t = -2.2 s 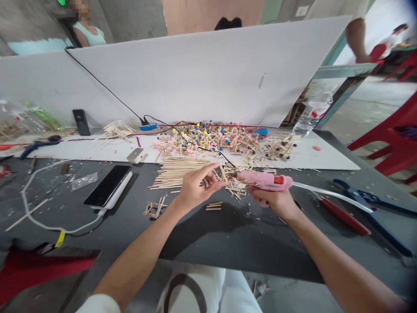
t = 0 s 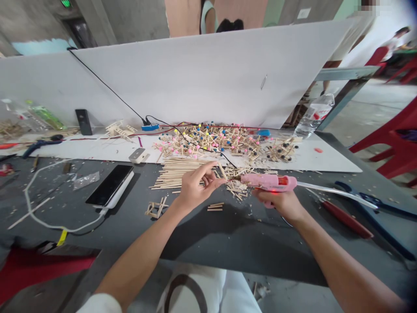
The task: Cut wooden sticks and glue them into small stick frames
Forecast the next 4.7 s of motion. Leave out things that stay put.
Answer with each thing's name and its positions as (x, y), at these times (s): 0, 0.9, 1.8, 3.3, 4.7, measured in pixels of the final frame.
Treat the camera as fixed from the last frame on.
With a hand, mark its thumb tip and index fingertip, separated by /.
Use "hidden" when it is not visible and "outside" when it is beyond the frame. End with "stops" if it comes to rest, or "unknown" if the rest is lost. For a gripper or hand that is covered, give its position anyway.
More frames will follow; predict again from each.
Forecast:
pink hot glue gun: (271, 183) (266, 164) (260, 166) stops
small wooden stick frame: (221, 172) (217, 170) (201, 161) (208, 164) (224, 177)
short wooden stick: (217, 203) (217, 203) (217, 203) (209, 199) (228, 177)
left hand: (225, 182)/(221, 164) (223, 178)/(218, 161) (207, 167)/(200, 151) (215, 173)/(208, 157) (226, 189)/(225, 171)
right hand: (254, 194)/(260, 196) (260, 165)/(263, 172) (221, 202)/(200, 198) (211, 206)/(204, 196) (230, 185)/(224, 167)

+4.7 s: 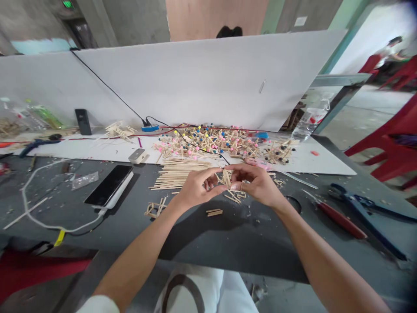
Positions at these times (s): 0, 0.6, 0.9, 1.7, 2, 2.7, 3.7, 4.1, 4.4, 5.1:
right hand: (230, 185)/(223, 168) (229, 187)/(223, 169) (229, 185)/(223, 169) (228, 187)/(223, 169) (229, 187)/(223, 169) (230, 184)/(224, 167) (229, 179)/(229, 186) (229, 181)/(229, 187) (229, 179)/(228, 187) (232, 175)/(234, 183)

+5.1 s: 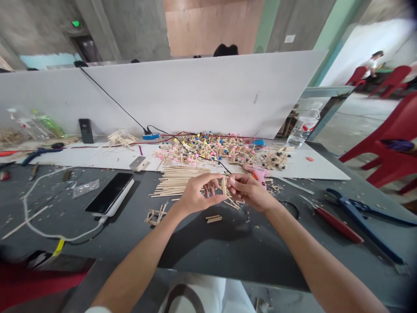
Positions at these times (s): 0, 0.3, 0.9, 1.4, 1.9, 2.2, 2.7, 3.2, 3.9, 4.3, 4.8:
left hand: (225, 200)/(224, 178) (222, 196)/(223, 176) (226, 200)/(228, 181) (226, 199)/(227, 180) (225, 197)/(225, 180) (226, 196)/(224, 180) (226, 195)/(223, 182) (226, 196)/(224, 178) (227, 199)/(227, 182) (227, 200)/(227, 187) (225, 195)/(226, 182)
right hand: (230, 181)/(232, 189) (251, 164)/(252, 171) (228, 183)/(224, 190) (226, 185)/(224, 191) (225, 188)/(222, 193) (225, 189)/(221, 191) (223, 191)/(218, 189) (225, 189)/(219, 188) (225, 185)/(225, 195) (225, 184)/(223, 193) (224, 185)/(221, 193)

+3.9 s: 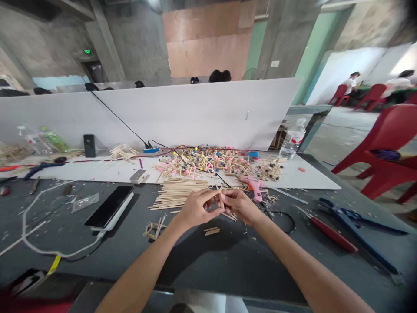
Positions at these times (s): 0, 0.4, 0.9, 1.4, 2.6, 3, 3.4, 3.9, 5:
small wooden stick frame: (219, 200) (220, 201) (218, 198) (217, 196) (208, 215) stops
short wooden stick: (222, 200) (222, 202) (221, 199) (220, 196) (208, 218) stops
left hand: (223, 209)/(223, 193) (223, 210)/(223, 198) (221, 206)/(222, 193) (221, 203)/(221, 190) (204, 219)/(203, 217) (203, 222)/(201, 220) stops
right hand: (221, 196)/(221, 206) (221, 195)/(219, 204) (220, 196)/(218, 204) (220, 198)/(216, 200) (215, 217)/(210, 217) (227, 204)/(215, 197) (226, 203)/(216, 191) (220, 195)/(220, 197) (215, 212)/(213, 217)

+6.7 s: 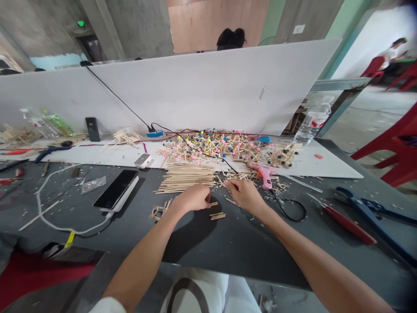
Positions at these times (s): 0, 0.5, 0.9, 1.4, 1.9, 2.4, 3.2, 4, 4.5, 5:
right hand: (226, 183)/(232, 194) (226, 189)/(223, 188) (223, 202)/(216, 197) (222, 201)/(216, 198) (226, 193)/(220, 192) (235, 179)/(230, 180) (224, 197)/(220, 198) (227, 182)/(231, 192) (229, 179)/(234, 189) (230, 183)/(227, 178)

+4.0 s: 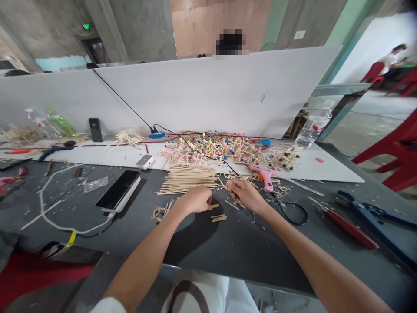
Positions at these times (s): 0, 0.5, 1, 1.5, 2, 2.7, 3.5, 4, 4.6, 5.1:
right hand: (228, 184)/(232, 194) (231, 182)/(236, 191) (232, 185)/(229, 180) (230, 192)/(223, 195) (227, 188)/(226, 195) (225, 190)/(229, 198) (223, 201)/(221, 205) (233, 181)/(235, 189) (225, 202)/(221, 199) (222, 204)/(219, 206)

